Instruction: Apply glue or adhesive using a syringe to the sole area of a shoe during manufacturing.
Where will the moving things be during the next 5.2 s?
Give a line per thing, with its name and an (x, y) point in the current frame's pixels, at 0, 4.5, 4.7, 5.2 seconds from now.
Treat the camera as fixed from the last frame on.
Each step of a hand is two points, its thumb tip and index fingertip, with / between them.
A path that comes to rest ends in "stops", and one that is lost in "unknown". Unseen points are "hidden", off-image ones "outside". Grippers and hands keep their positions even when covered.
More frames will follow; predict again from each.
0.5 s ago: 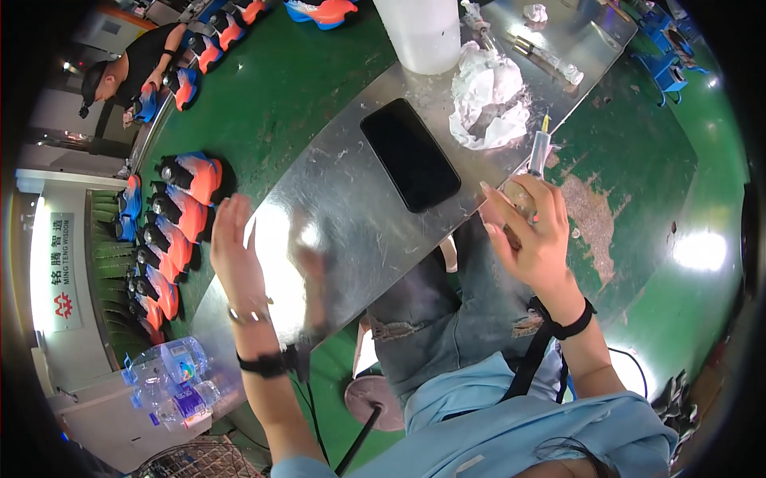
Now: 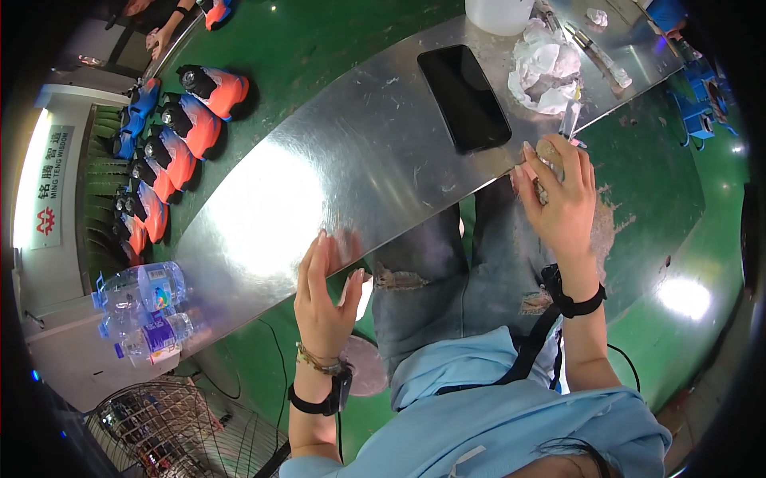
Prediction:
glue syringe with tan wad: (563, 137) (580, 101) (593, 105) (595, 103)
right hand: (528, 172)/(534, 153) (602, 110)/(563, 118) (614, 117)/(574, 123) (617, 116)/(574, 120)

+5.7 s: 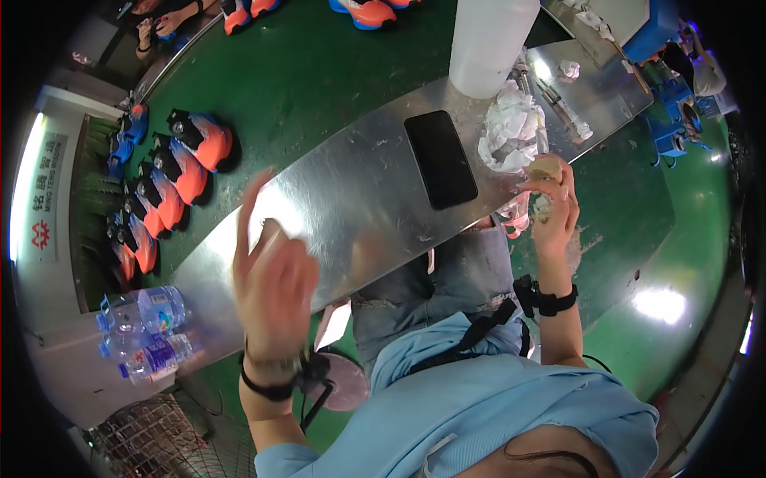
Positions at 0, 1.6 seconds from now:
glue syringe with tan wad: (545, 171) (565, 171)
left hand: (262, 267)/(252, 205) (218, 296)/(223, 283)
right hand: (561, 185)/(525, 185) (628, 192)/(570, 130)

